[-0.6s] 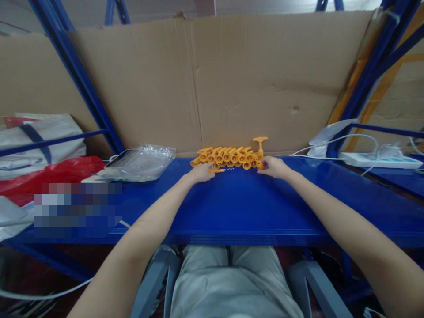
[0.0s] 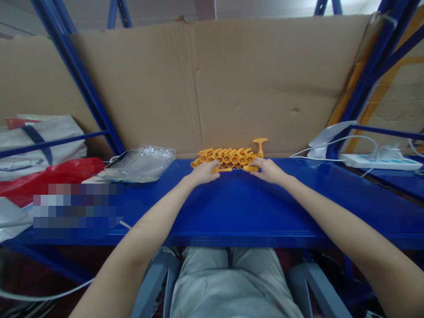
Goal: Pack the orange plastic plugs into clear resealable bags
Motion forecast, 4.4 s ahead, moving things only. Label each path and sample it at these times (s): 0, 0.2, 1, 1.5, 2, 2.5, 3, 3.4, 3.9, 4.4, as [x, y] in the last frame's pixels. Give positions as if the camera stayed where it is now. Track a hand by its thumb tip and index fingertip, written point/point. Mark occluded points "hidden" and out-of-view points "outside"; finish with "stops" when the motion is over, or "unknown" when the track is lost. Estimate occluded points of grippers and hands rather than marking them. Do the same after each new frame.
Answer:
orange plastic sleeve: [251, 168] [249, 168] [244, 167] [245, 167] [244, 166] [243, 163] stops
left hand: [217, 174]/[219, 169] [218, 173]/[220, 167] [221, 170]/[222, 164] [221, 170]/[224, 166] [220, 170]/[223, 165] [221, 168]/[222, 163] [221, 168]/[222, 164] [220, 167]/[220, 164] [222, 167]/[222, 163] [224, 167]/[221, 162]
right hand: [251, 171]/[247, 167] [248, 172]/[243, 167] [244, 170]/[237, 163] [243, 170]/[237, 163] [243, 172]/[240, 159] [245, 156]/[246, 166] [250, 152]/[243, 167] [243, 168]/[247, 162] [247, 154]/[244, 166] [243, 167]/[241, 156]

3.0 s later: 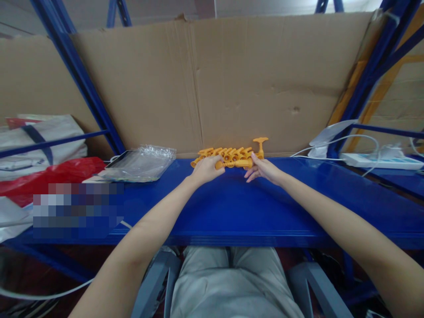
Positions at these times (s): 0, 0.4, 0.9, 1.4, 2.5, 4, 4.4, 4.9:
right hand: [250, 151]/[244, 166] [243, 167]/[248, 161] [247, 153]/[245, 166] [243, 167]/[241, 155] [245, 161]/[247, 168] [246, 169]/[242, 158] [244, 170]/[244, 166] [245, 169]/[248, 169]

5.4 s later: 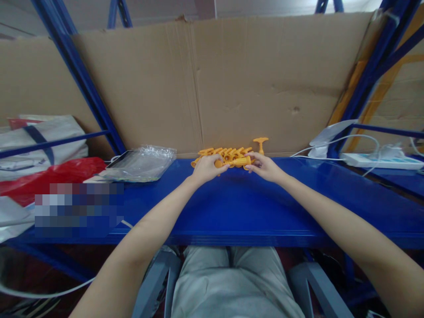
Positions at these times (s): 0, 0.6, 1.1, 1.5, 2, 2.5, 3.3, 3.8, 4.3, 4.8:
orange T-handle corkscrew: [223, 163] [223, 164] [223, 164] [223, 163] [224, 165] [231, 144] [212, 150] [209, 153] [212, 150] [212, 150]
orange plastic sleeve: [242, 162] [242, 162] [241, 163] [242, 161] [241, 163] [245, 147] [210, 148] [209, 154] stops
left hand: [228, 165]/[222, 164] [228, 166]/[222, 164] [227, 166]/[221, 163] [227, 165]/[221, 162] [226, 165]/[221, 155] [198, 162]/[194, 159] [199, 164]/[194, 163] [201, 164]/[195, 164] [198, 165]/[193, 162] [185, 167]/[178, 163]
right hand: [244, 167]/[241, 156] [245, 167]/[242, 159] [243, 168]/[243, 160] [244, 166]/[243, 159] [244, 167]/[243, 158] [248, 153]/[247, 143] [206, 150]/[213, 144] [209, 154]/[217, 150] [272, 153]/[272, 151] [271, 164]/[272, 163]

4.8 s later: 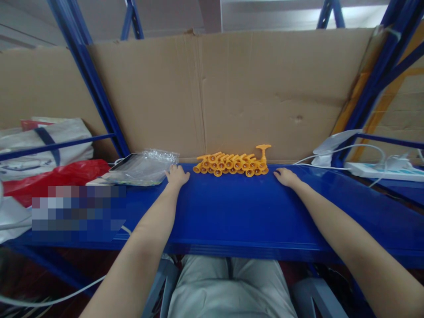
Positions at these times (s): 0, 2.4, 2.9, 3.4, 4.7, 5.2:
clear resealable bag with colorful header: [154, 166] [152, 166] [161, 142] [203, 158] [210, 171] [210, 173]
left hand: [187, 172]/[180, 167] [172, 174]/[156, 168] [179, 159]/[176, 145] [209, 174]/[213, 179] [227, 184]/[217, 190] [215, 191]/[204, 184]

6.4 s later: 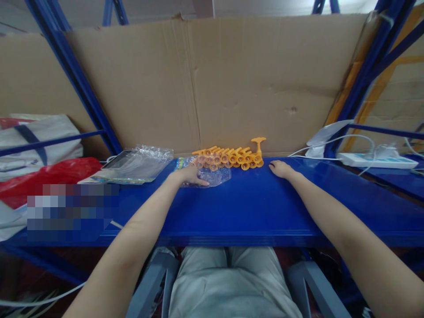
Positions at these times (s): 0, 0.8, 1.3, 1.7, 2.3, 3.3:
clear resealable bag with colorful header: [205, 170] [204, 172] [203, 172] [204, 173] [192, 179] [183, 182]
orange T-shaped plastic plug: [258, 147] [256, 146] [251, 151] [253, 150] [240, 156] [229, 176]
left hand: [209, 184]/[196, 184] [205, 175]/[199, 178] [205, 175]/[199, 179] [204, 175]/[198, 178] [223, 177]/[211, 182] [215, 182]/[209, 186]
right hand: [270, 165]/[270, 164] [262, 151]/[260, 154] [258, 158]/[255, 156] [260, 155]/[259, 151] [252, 157]/[243, 153] [242, 175]/[233, 171]

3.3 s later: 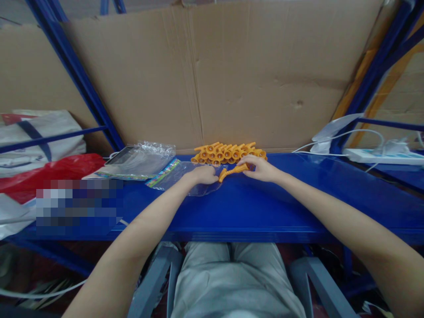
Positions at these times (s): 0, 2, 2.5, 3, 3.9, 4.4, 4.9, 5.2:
clear resealable bag with colorful header: [185, 178] [208, 170] [208, 172] [208, 174] [208, 177] stops
orange T-shaped plastic plug: [233, 171] [190, 172] [189, 179] [194, 184] stops
orange T-shaped plastic plug: hidden hidden hidden hidden [226, 152] [231, 146] [246, 151] [248, 156]
left hand: [218, 178]/[211, 182] [189, 163]/[192, 164] [198, 166]/[195, 169] unknown
right hand: [245, 171]/[236, 166] [201, 175]/[199, 177] [199, 184]/[195, 179] [212, 171]/[210, 174] [226, 158]/[224, 152] [236, 145]/[235, 140] [253, 151]/[254, 144] [254, 154]/[257, 147]

